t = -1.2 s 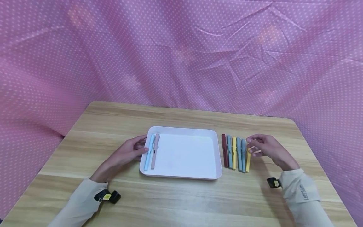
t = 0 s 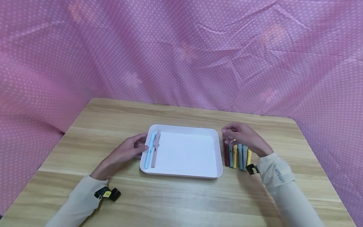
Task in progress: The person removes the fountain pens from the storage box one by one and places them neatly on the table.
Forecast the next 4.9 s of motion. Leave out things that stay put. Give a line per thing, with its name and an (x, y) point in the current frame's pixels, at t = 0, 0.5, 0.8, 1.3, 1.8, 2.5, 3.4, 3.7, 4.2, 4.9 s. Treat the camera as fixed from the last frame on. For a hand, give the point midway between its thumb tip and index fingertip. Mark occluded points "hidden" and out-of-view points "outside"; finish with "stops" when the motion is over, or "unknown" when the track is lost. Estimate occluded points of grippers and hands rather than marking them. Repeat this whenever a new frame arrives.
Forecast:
right hand: (220, 132) (198, 131) (188, 132) (174, 137) (164, 140) (159, 144) (154, 149) (156, 150) stops

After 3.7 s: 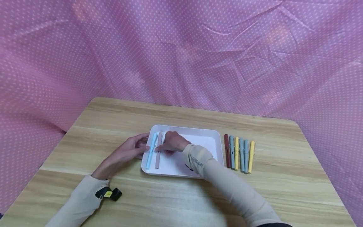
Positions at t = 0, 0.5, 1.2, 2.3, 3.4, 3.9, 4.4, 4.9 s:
dusty pink fountain pen: (159, 150) (158, 150) (162, 148) (165, 146) (199, 135) (225, 134) (245, 137) (256, 143)
right hand: (157, 150) (156, 149) (159, 149) (162, 146) (194, 135) (219, 133) (239, 136) (250, 142)

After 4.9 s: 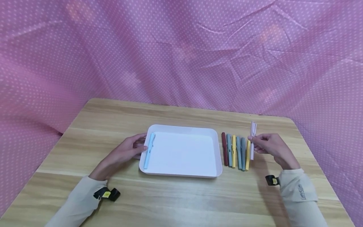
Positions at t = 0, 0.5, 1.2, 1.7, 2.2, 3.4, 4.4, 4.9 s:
dusty pink fountain pen: (253, 141) (256, 149) (255, 155) (255, 156) stops
right hand: (247, 140) (251, 149) (251, 156) (250, 157) (250, 158) (250, 158) (253, 156) (255, 141)

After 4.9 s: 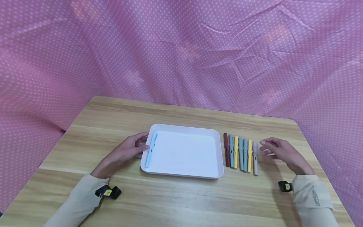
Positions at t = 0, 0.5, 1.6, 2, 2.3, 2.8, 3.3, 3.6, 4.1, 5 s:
right hand: (257, 143) (248, 131) (212, 124) (200, 125) (191, 127) (176, 132) (164, 138) (160, 141) (157, 142) (153, 143)

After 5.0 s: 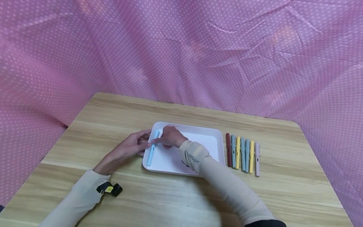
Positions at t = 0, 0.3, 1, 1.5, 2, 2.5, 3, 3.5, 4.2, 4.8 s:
light blue fountain pen: (153, 148) (153, 148) (155, 148) (159, 147) (162, 146) (169, 138) (184, 134) (201, 132) (231, 135) (247, 142)
right hand: (155, 141) (154, 142) (156, 143) (157, 142) (160, 141) (166, 134) (181, 131) (198, 129) (229, 131) (245, 138)

